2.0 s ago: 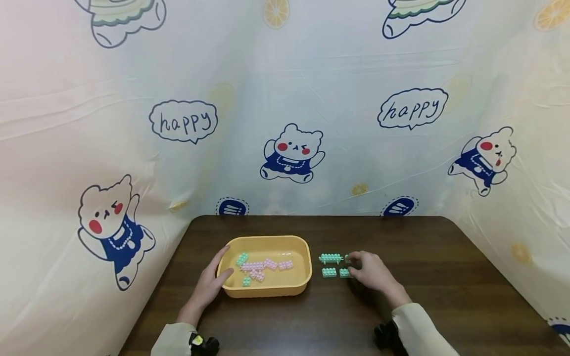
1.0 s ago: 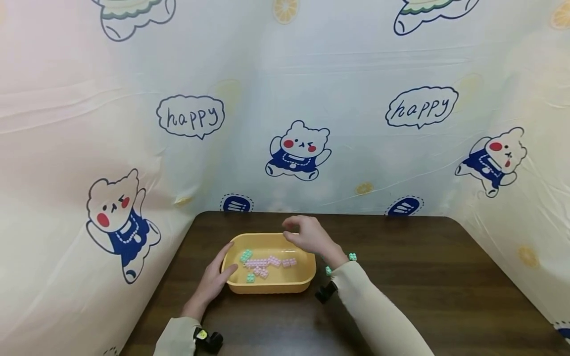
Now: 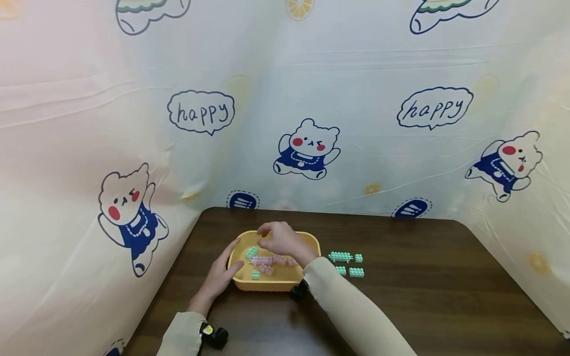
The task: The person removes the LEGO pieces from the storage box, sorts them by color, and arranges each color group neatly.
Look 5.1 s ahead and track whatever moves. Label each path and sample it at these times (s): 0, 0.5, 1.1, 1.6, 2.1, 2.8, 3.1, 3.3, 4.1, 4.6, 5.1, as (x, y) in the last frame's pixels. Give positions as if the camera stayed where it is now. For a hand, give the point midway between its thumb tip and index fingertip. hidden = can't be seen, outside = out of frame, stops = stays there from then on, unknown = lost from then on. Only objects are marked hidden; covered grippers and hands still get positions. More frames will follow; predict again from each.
green rectangular LEGO brick: (252, 253) (252, 253) (252, 253) hidden hidden (264, 241) (277, 238) (287, 238) (333, 241) (354, 247) (372, 261)
right hand: (249, 239) (244, 245) (239, 250) (238, 257) (239, 257) (252, 242) (264, 240) (275, 239) (321, 241) (342, 246) (360, 260)

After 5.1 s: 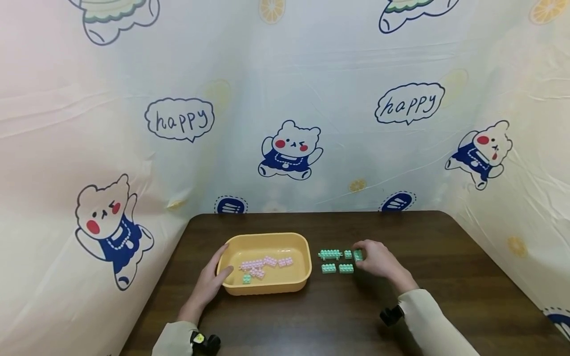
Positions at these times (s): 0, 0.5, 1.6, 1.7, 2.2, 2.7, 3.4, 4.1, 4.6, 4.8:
right hand: (347, 256) (349, 264) (351, 267) (351, 267) (352, 266) (340, 246) (299, 241) (254, 253) (234, 270) (234, 274)

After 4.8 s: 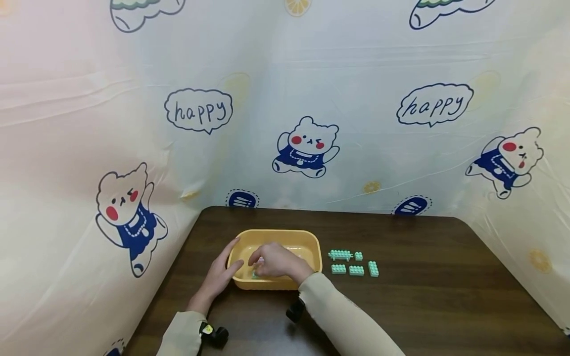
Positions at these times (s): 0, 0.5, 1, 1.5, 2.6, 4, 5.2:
small green square LEGO brick: (256, 275) (255, 274) (255, 273) (256, 273) (264, 259) (326, 251) (340, 279)
right hand: (244, 269) (242, 273) (243, 275) (243, 276) (249, 264) (312, 252) (328, 280)

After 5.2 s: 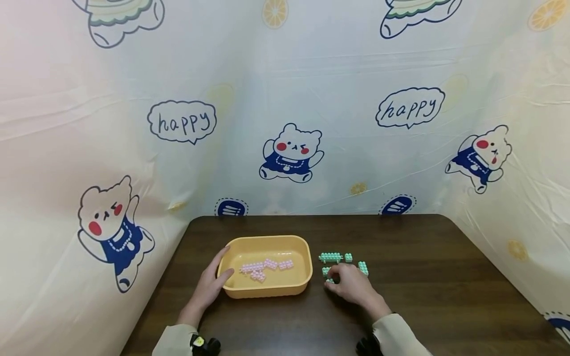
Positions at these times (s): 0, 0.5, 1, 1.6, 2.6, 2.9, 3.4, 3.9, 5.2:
right hand: (318, 283) (319, 284) (319, 282) (317, 264) (269, 254) (256, 262) (249, 274) (248, 278) (250, 280)

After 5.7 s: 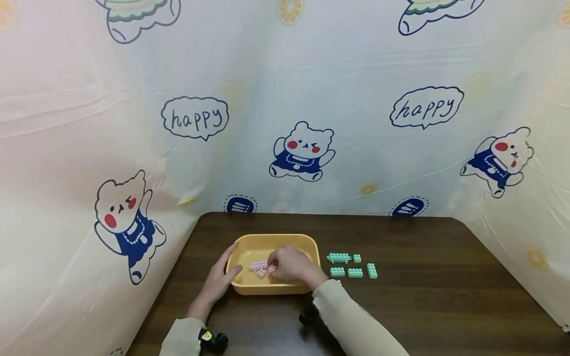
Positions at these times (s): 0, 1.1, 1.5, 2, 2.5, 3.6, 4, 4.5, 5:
small pink square LEGO brick: (271, 268) (310, 256) (325, 260) (334, 269) (344, 281) (347, 299) stops
right hand: (261, 271) (299, 259) (313, 262) (324, 271) (332, 283) (335, 300) (335, 300) (335, 294) (319, 260)

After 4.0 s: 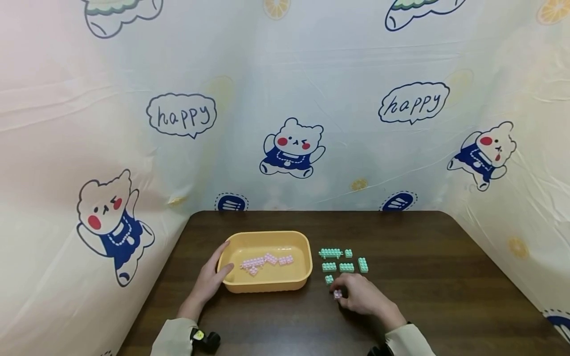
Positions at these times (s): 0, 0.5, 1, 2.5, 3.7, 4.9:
small pink square LEGO brick: (289, 259) (289, 259) (289, 259) (289, 259) (295, 253) (316, 245)
right hand: (326, 296) (327, 290) (310, 257) (281, 256) (286, 255) (308, 248)

